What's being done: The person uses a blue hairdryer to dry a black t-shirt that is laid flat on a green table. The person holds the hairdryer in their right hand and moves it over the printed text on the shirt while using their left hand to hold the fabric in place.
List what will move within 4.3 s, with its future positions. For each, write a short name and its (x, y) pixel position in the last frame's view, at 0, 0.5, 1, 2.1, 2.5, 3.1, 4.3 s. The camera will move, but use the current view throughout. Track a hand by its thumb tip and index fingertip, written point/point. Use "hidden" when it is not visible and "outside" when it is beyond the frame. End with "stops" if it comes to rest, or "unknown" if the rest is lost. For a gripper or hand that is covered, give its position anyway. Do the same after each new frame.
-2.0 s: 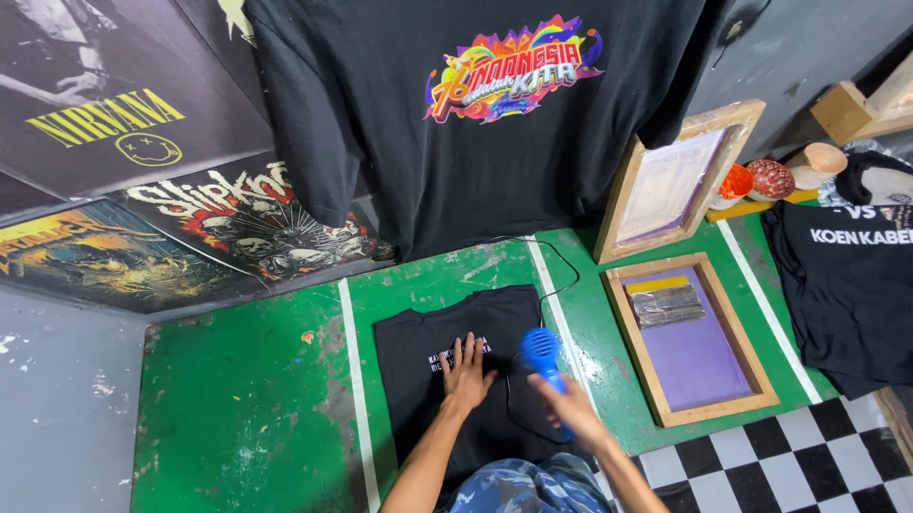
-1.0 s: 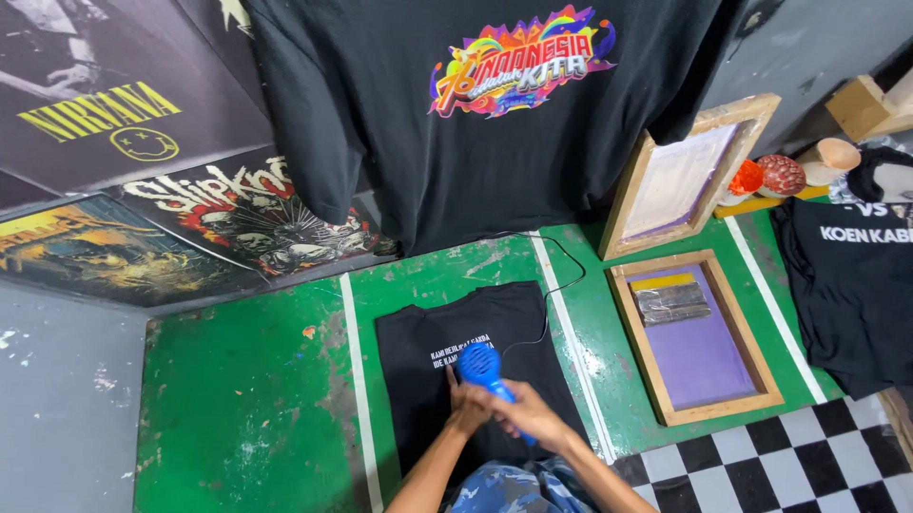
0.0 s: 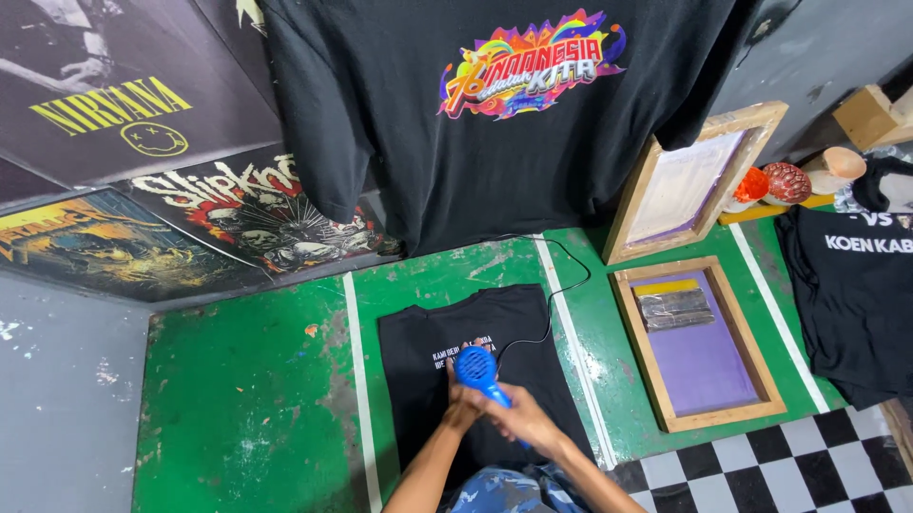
blue hairdryer: (478, 372) (555, 349) (440, 388) (418, 397) (562, 347) (407, 411) (427, 335)
left hand: (483, 381)/(486, 349) (499, 378)/(486, 346) (494, 398)/(486, 362) (501, 391)/(492, 354) (484, 358)/(472, 329) (505, 403)/(494, 368) (504, 399)/(498, 375)
right hand: (475, 399)/(483, 407) (543, 372)/(551, 384) (444, 416)/(457, 421) (424, 425)/(441, 428) (552, 370)/(561, 382) (416, 438)/(434, 442) (429, 364)/(437, 360)

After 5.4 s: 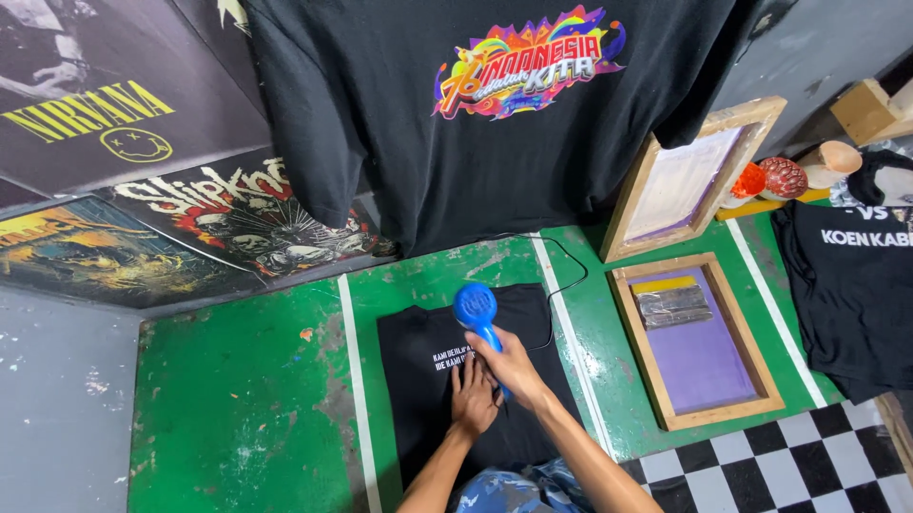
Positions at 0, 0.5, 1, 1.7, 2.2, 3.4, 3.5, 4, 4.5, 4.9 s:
blue hairdryer: (476, 311) (524, 375) (472, 331) (480, 324) (521, 358) (575, 362) (583, 354) (437, 406) (604, 340) (462, 381)
left hand: (504, 389)/(485, 355) (491, 379)/(473, 352) (500, 382)/(493, 362) (508, 386)/(495, 352) (496, 399)/(482, 368) (501, 410)/(487, 376) (503, 408)/(488, 375) (506, 359)/(490, 330) (499, 419)/(483, 385) (508, 378)/(495, 345)
right hand: (469, 337)/(478, 351) (514, 398)/(523, 412) (467, 357)/(477, 371) (474, 350)/(480, 362) (510, 380)/(519, 396) (561, 383)/(569, 401) (566, 376)/(573, 392) (445, 436)/(449, 438) (585, 360)/(594, 379) (467, 412)/(474, 418)

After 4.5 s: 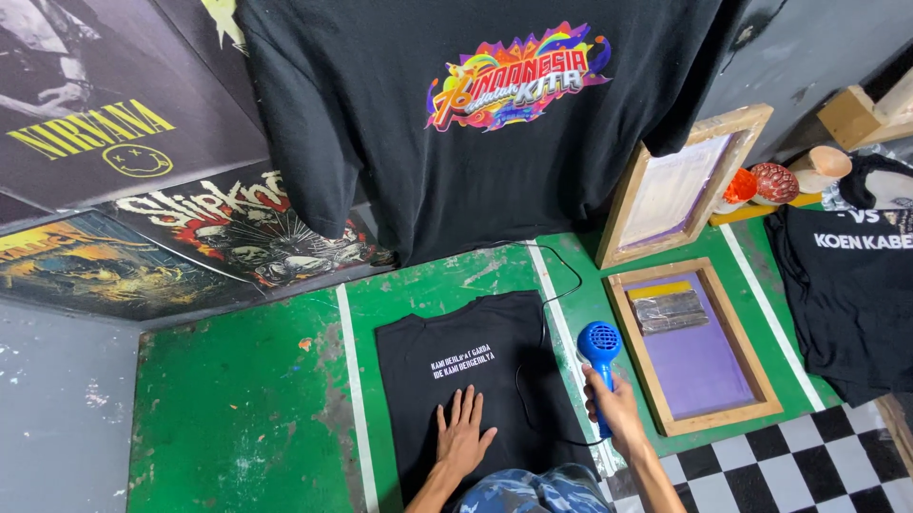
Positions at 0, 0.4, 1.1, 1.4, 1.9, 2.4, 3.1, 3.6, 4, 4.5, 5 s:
blue hairdryer: (599, 348) (458, 389) (562, 370) (475, 375) (470, 371) (556, 362) (492, 365) (558, 356) (456, 381) (548, 357) (486, 358)
left hand: (496, 428)/(480, 393) (504, 386)/(492, 353) (503, 424)/(491, 389) (501, 394)/(494, 380) (506, 389)/(495, 358) (495, 421)/(483, 388) (497, 403)/(487, 376) (494, 411)/(481, 378) (495, 382)/(495, 363) (489, 423)/(476, 390) (501, 374)/(487, 345)
right hand: (581, 368)/(589, 387) (463, 419)/(470, 426) (549, 393)/(562, 409) (478, 407)/(481, 409) (465, 399)/(471, 402) (543, 384)/(552, 398) (488, 389)/(496, 399) (544, 378)/(551, 394) (452, 403)/(473, 422) (537, 378)/(545, 392) (482, 388)/(482, 392)

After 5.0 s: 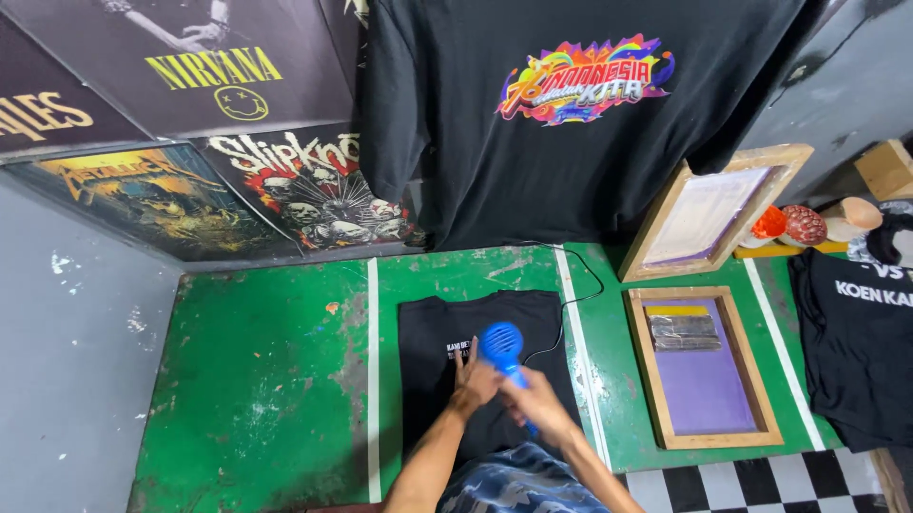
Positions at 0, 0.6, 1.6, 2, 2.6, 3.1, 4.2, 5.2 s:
blue hairdryer: (502, 349) (572, 346) (493, 354) (578, 353) (441, 367) (572, 365) (562, 351) (428, 378)
left hand: (508, 373)/(498, 342) (485, 410)/(477, 378) (485, 394)/(479, 376) (485, 418)/(472, 385) (486, 376)/(479, 349) (479, 423)/(468, 389) (481, 410)/(467, 377) (484, 380)/(466, 349)
right hand: (496, 377)/(494, 381) (557, 366)/(563, 383) (493, 383)/(486, 383) (563, 371)/(570, 388) (445, 394)/(452, 400) (558, 380)/(566, 405) (548, 367)/(555, 386) (430, 405)/(434, 412)

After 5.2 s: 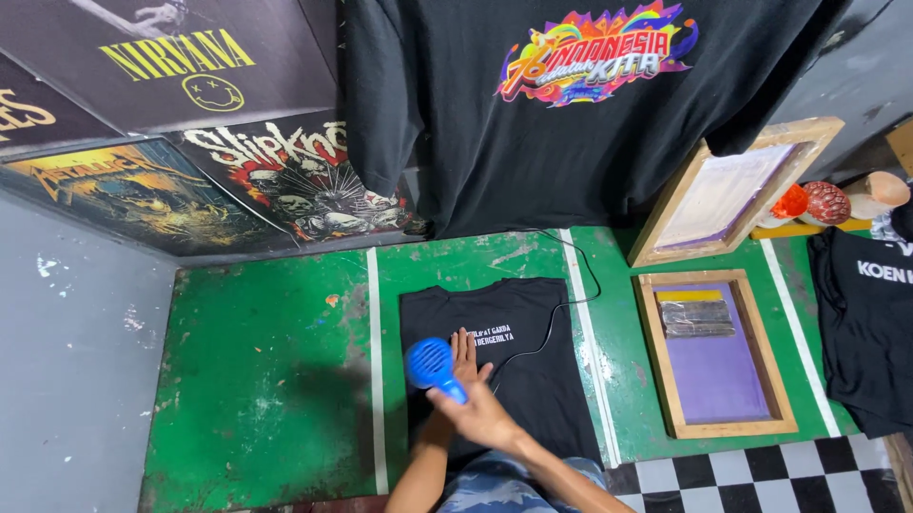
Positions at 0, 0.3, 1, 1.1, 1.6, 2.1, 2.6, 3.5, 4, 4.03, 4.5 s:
blue hairdryer: (432, 368) (546, 344) (435, 354) (421, 355) (563, 348) (479, 354) (506, 346) (449, 358) (565, 346) (574, 346) (485, 353)
left hand: (489, 364)/(470, 334) (496, 403)/(474, 369) (489, 361)/(476, 336) (490, 351)/(467, 322) (500, 408)/(478, 374) (487, 380)/(476, 360) (493, 381)/(473, 349) (488, 367)/(483, 351) (490, 392)/(468, 360) (489, 395)/(468, 362) (491, 371)/(466, 346)
right hand: (434, 395)/(439, 401) (536, 364)/(544, 382) (442, 380)/(441, 383) (441, 377)/(442, 381) (551, 366)/(558, 387) (477, 379)/(486, 396) (500, 369)/(506, 385) (453, 386)/(471, 403) (555, 368)/(560, 384) (562, 367)/(570, 386) (485, 381)/(492, 393)

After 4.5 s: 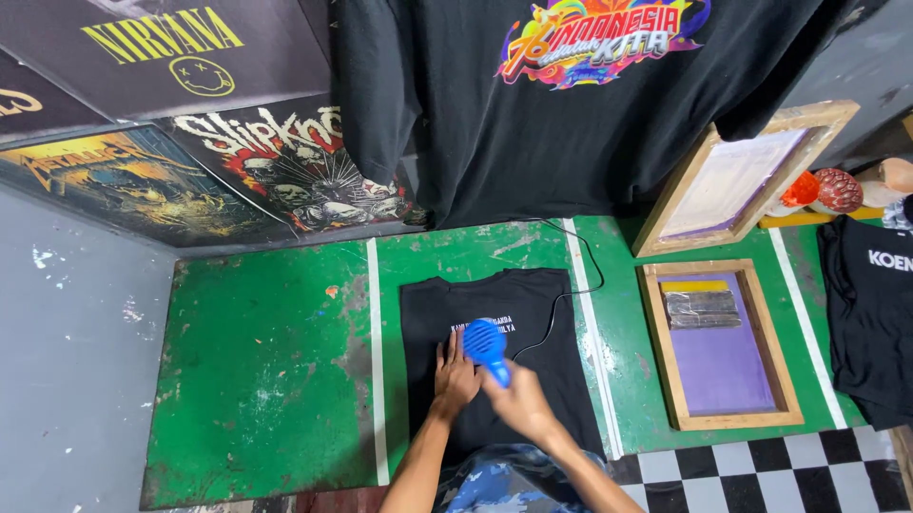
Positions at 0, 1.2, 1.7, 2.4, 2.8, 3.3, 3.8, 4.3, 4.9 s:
blue hairdryer: (485, 346) (476, 347) (471, 343) (470, 349) (471, 337) (600, 343) (445, 360) (554, 340) (467, 355)
left hand: (491, 364)/(466, 338) (485, 373)/(470, 345) (478, 371)/(471, 348) (489, 365)/(469, 334) (483, 369)/(471, 352) (483, 397)/(461, 364) (476, 372)/(475, 353) (490, 391)/(468, 358) (494, 362)/(486, 345)
right hand: (485, 375)/(491, 387) (479, 376)/(485, 382) (475, 371)/(481, 379) (475, 377)/(478, 383) (475, 365)/(481, 373) (587, 363)/(595, 387) (454, 387)/(458, 393) (550, 365)/(548, 369) (474, 384)/(477, 391)

